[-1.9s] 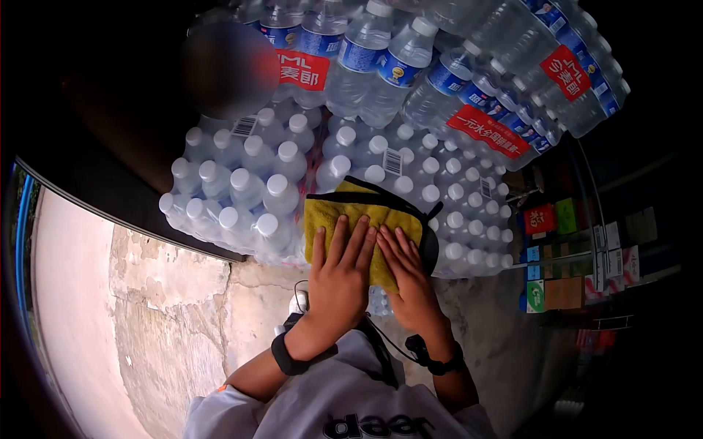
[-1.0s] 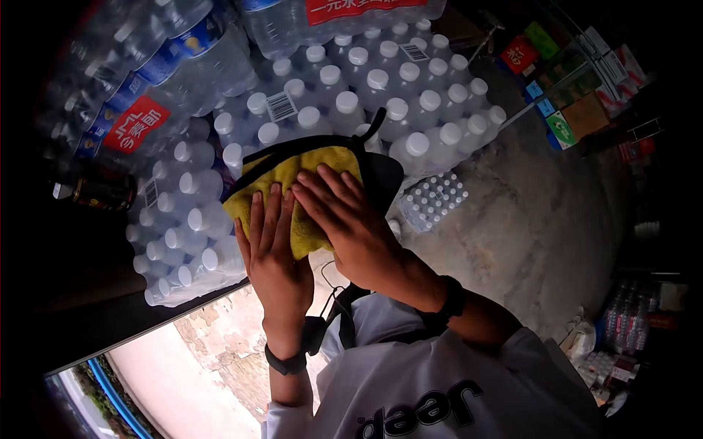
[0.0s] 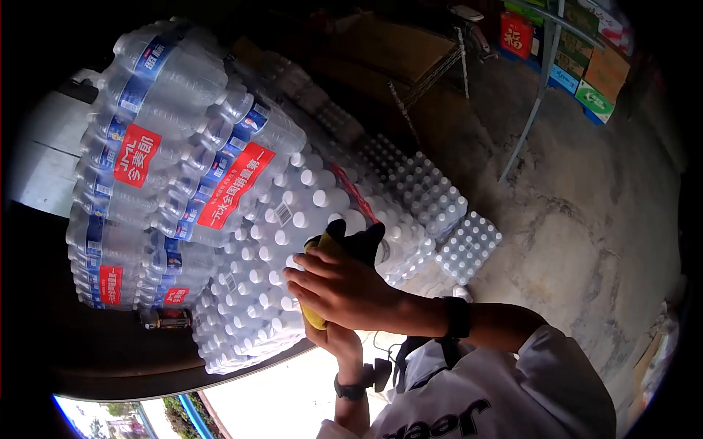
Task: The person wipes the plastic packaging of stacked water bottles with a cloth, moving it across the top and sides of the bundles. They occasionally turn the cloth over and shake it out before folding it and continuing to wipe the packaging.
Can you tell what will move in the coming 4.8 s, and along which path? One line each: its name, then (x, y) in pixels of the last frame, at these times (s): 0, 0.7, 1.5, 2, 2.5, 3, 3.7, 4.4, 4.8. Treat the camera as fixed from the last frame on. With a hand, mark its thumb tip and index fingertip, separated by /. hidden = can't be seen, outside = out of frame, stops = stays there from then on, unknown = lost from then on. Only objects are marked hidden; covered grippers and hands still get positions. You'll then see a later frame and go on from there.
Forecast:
yellow cloth with dark backing and black trim: (330, 261) (329, 243) (319, 226) (312, 227) (177, 187) (114, 134) (118, 109) (137, 107) (133, 113)
left hand: (324, 306)/(308, 288) (334, 277)/(324, 244) (312, 254)/(308, 225) (341, 246)/(320, 213) (142, 206)/(141, 167) (132, 163)/(111, 128) (139, 140)/(116, 111) (151, 134)/(135, 93) (151, 142)/(134, 101)
right hand: (308, 300)/(292, 283) (353, 262)/(330, 237) (321, 254)/(311, 224) (353, 234)/(324, 210) (182, 156)/(168, 154) (139, 123)/(102, 121) (142, 116)/(100, 98) (166, 105)/(135, 79) (157, 106)/(131, 81)

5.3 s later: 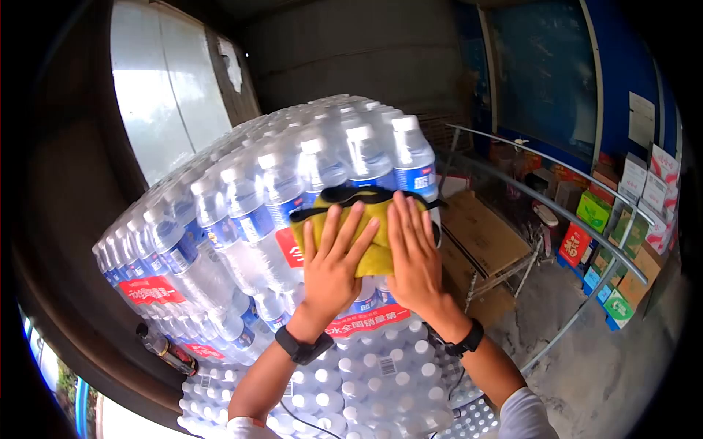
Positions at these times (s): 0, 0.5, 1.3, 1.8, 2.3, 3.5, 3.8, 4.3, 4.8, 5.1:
yellow cloth with dark backing and black trim: (367, 228) (315, 208) (279, 266) (278, 273) (307, 278) (295, 308) (323, 308) (317, 316) (305, 332) (314, 311)
left hand: (350, 262)/(375, 221) (310, 247)/(323, 196) (291, 287)/(276, 254) (288, 292)/(272, 261) (313, 299)/(295, 272) (304, 321)/(266, 306) (325, 332)/(305, 308) (331, 339)/(305, 317) (323, 349)/(296, 328) (329, 332)/(297, 309)
right hand: (391, 250)/(395, 203) (343, 230)/(336, 181) (294, 279)/(277, 245) (304, 281)/(273, 255) (321, 288)/(296, 263) (287, 324)/(268, 304) (328, 322)/(309, 303) (334, 326)/(308, 312) (312, 342)/(287, 332) (333, 322)/(307, 305)

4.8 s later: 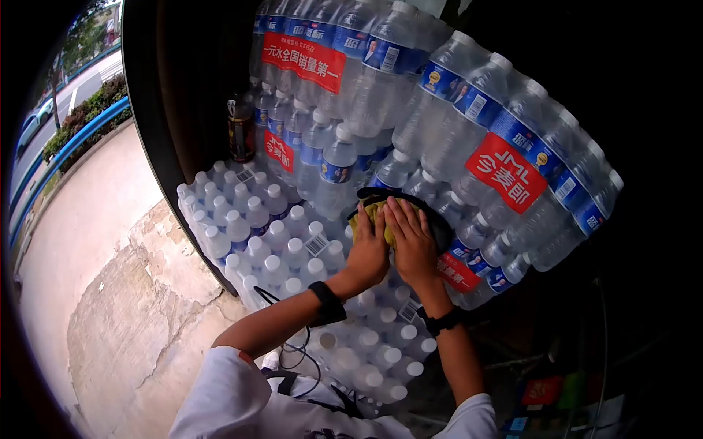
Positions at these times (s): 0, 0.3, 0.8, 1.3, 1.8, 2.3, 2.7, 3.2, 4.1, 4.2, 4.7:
yellow cloth with dark backing and black trim: (393, 221) (433, 214) (465, 251) (482, 266) (495, 276) (449, 317) (404, 357) (384, 364) (375, 364) (370, 361) (371, 349)
left hand: (384, 248)/(385, 211) (416, 242)/(422, 198) (445, 273)/(452, 237) (456, 277)/(490, 257) (471, 281)/(501, 268) (427, 324)/(454, 312) (376, 378)/(402, 357) (361, 385)/(382, 363) (368, 390)/(392, 373) (359, 390)/(376, 376) (345, 372)/(351, 368)
right hand: (395, 234)/(387, 206) (438, 238)/(440, 204) (474, 268)/(479, 237) (486, 285)/(501, 262) (491, 294)/(510, 277) (448, 342)/(463, 322) (405, 386)/(412, 361) (391, 389)/(392, 364) (385, 400)/(395, 376) (377, 396)/(381, 382) (356, 380)/(372, 370)

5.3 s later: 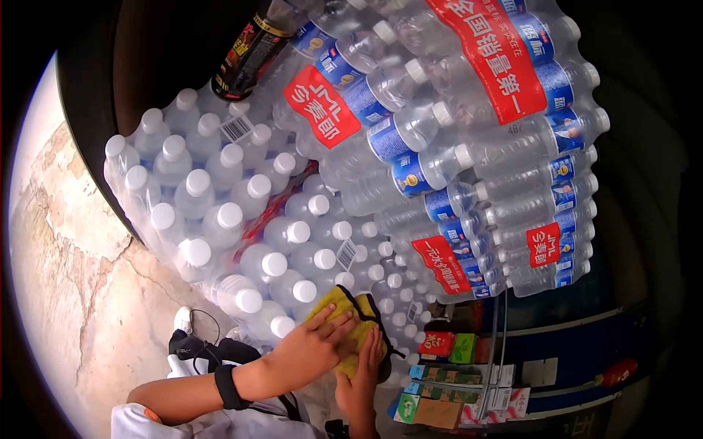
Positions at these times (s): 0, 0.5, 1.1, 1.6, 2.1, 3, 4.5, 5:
yellow cloth with dark backing and black trim: (349, 329) (325, 328) (324, 328) (319, 333) (302, 309) (311, 272) (379, 352) (418, 352)
left hand: (331, 355)/(349, 342) (312, 357)/(325, 338) (304, 357)/(326, 337) (304, 367)/(324, 341) (278, 337)/(294, 313) (294, 292)/(313, 264) (362, 382)/(383, 359) (401, 380)/(423, 362)
right hand: (334, 363)/(371, 331) (321, 368)/(350, 333) (310, 367)/(346, 331) (309, 375)/(342, 337) (287, 351)/(316, 307) (295, 306)/(328, 262) (377, 378)/(392, 357) (414, 379)/(431, 362)

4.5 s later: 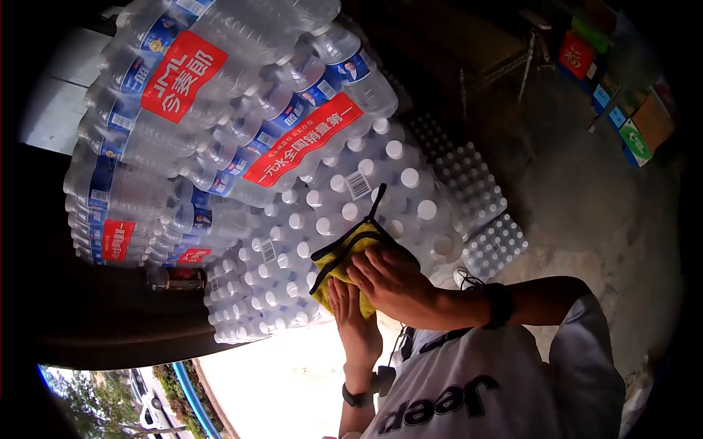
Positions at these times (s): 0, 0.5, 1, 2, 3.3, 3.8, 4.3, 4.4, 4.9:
yellow cloth with dark backing and black trim: (357, 267) (368, 236) (400, 246) (405, 246) (385, 252) stops
left hand: (369, 306)/(353, 275) (369, 288)/(367, 250) (405, 295)/(394, 260) (367, 302)/(357, 290) (304, 356)/(307, 234) (272, 359)/(292, 236) (285, 350)/(309, 239) (265, 340)/(294, 235) (343, 343)/(360, 254)
right hand: (375, 291)/(356, 266) (394, 268)/(353, 253) (441, 255)/(409, 240) (469, 225)/(464, 218) (351, 369)/(321, 251) (319, 351)/(294, 229) (317, 353)/(300, 228) (316, 364)/(299, 245) (353, 328)/(340, 205)

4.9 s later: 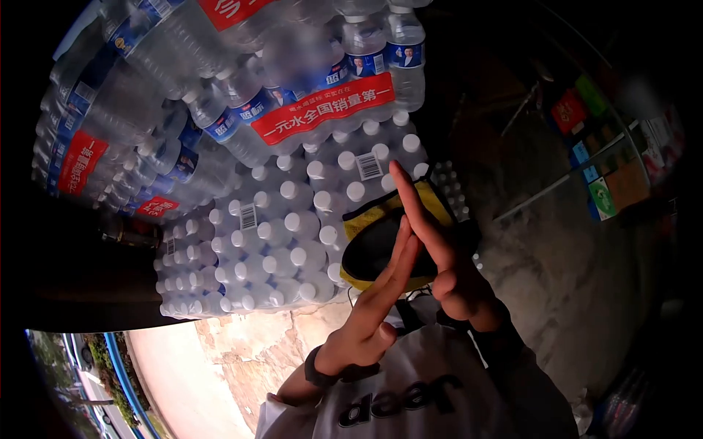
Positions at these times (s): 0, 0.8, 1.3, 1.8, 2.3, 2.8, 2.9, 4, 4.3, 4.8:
yellow cloth with dark backing and black trim: (402, 237) (418, 237) (416, 228) (419, 232) (384, 273) (298, 263) (295, 265) (327, 217) (339, 200) (345, 175)
left hand: (399, 320)/(406, 227) (403, 233)/(395, 222) (427, 253)/(419, 254) (420, 299)/(414, 274) (352, 317)/(333, 290) (190, 271)/(176, 248) (182, 269)/(173, 248) (180, 233)/(180, 226) (199, 216)/(199, 210) (230, 267)/(233, 257)
right hand: (448, 293)/(400, 172) (467, 255)/(471, 243) (426, 270)/(443, 255) (434, 291)/(443, 263) (438, 295)/(422, 280) (409, 246)/(386, 216) (412, 239)/(393, 214) (454, 171)/(443, 156) (461, 138)/(451, 124) (489, 197)/(476, 194)

